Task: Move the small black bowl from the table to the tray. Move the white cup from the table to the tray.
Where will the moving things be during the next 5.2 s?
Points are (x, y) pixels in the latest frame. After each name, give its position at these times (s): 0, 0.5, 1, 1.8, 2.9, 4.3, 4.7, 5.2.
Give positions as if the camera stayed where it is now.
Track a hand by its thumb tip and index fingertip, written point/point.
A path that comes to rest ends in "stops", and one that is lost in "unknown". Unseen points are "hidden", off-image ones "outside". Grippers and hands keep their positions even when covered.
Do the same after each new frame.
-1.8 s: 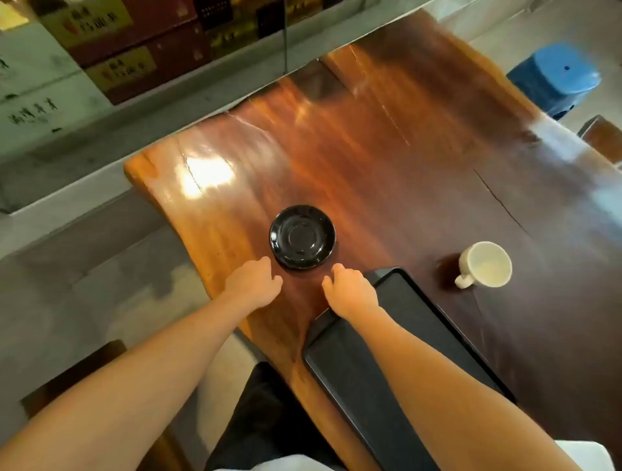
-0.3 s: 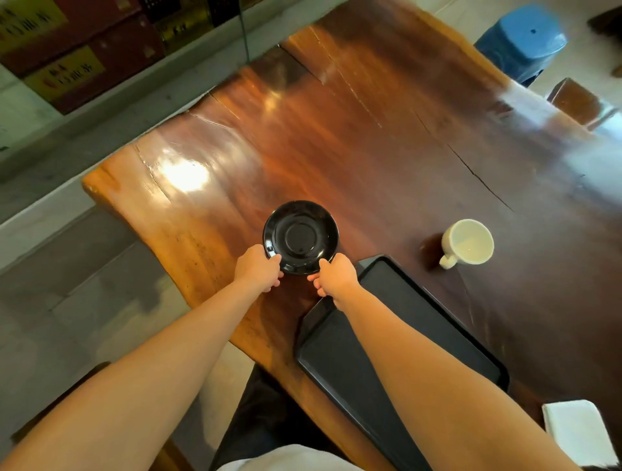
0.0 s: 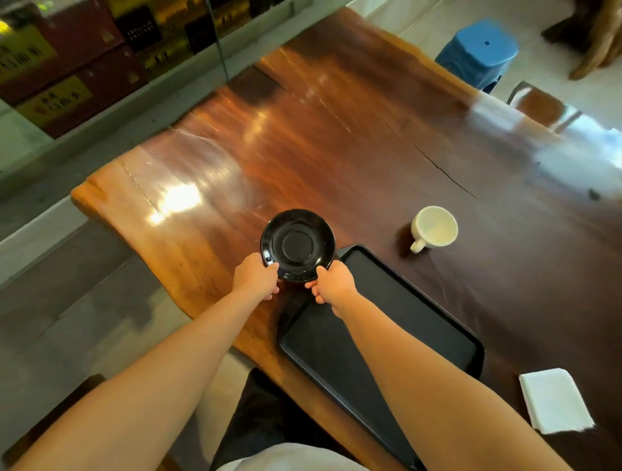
small black bowl: (297, 245) (342, 271) (378, 285) (379, 289) (368, 291) stops
left hand: (274, 262)/(267, 262) (315, 285)/(310, 287) (349, 293)/(342, 297) (351, 291)/(346, 295) (340, 291)/(336, 294) (364, 261)/(356, 266) (404, 228)/(402, 218) (408, 233)/(416, 206)
right hand: (323, 272)/(319, 272) (365, 306)/(356, 303) (397, 320)/(393, 325) (392, 324)/(387, 325) (379, 325)/(382, 328) (434, 292)/(430, 302) (438, 260)/(455, 256) (430, 255)/(453, 237)

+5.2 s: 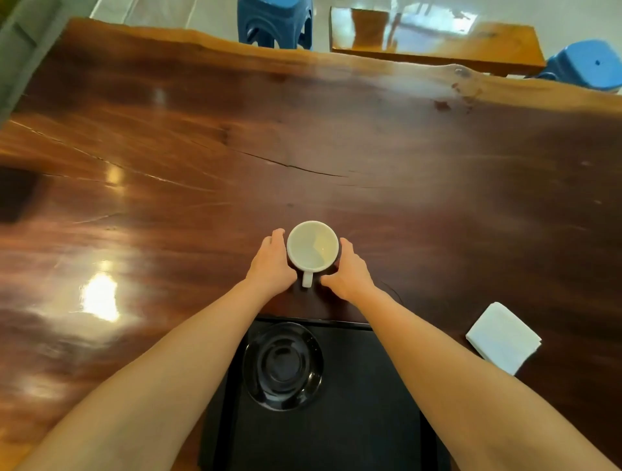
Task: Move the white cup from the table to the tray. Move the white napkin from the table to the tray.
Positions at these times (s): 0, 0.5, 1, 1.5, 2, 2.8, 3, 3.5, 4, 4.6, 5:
white cup: (312, 247) (313, 249) (327, 276) (372, 341) (396, 386) (394, 386) (390, 386) (387, 384) (386, 384) (393, 388) (393, 388)
left hand: (288, 273)/(282, 233) (314, 264)/(302, 232) (329, 298)/(313, 257) (381, 380)/(357, 322) (408, 434)/(378, 366) (400, 419)/(378, 365) (397, 419)/(374, 366) (390, 415)/(371, 366) (388, 415)/(373, 368) (444, 385)/(432, 358) (519, 390)/(505, 386)
right hand: (324, 279)/(338, 241) (311, 276)/(331, 247) (320, 303)/(345, 269) (370, 380)/(389, 326) (389, 423)/(408, 362) (387, 419)/(404, 369) (385, 417)/(402, 367) (382, 414)/(399, 367) (386, 416)/(401, 365) (500, 415)/(497, 383) (554, 427)/(543, 409)

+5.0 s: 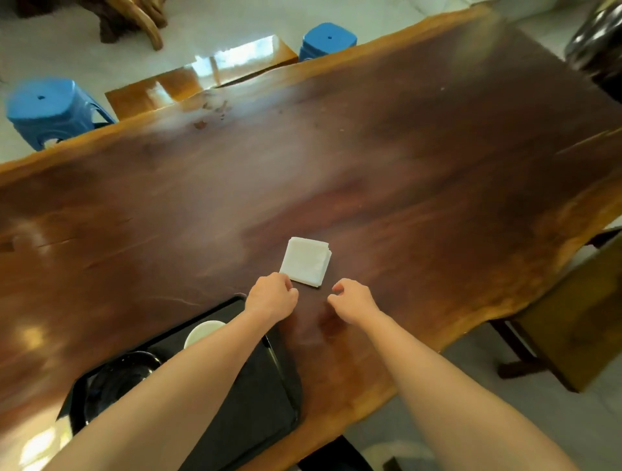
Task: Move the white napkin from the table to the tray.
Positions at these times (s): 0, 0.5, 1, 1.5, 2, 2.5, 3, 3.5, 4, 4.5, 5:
folded white napkin: (305, 261) (305, 261) (307, 260) (308, 263) (281, 283) (209, 334) (154, 387) (132, 445) outside (152, 470) (152, 466)
left hand: (292, 286)/(291, 290) (292, 267)/(290, 269) (294, 261)/(281, 251) (297, 276)/(296, 270) (274, 300)/(276, 290) (202, 368)/(205, 348) (142, 424)/(142, 413) outside outside outside outside
right hand: (331, 295)/(334, 288) (331, 282)/(335, 280) (325, 272)/(337, 270) (315, 271)/(321, 276) (296, 290)/(295, 295) (233, 345)/(229, 335) (181, 394)/(184, 373) (159, 459)/(162, 441) outside outside outside

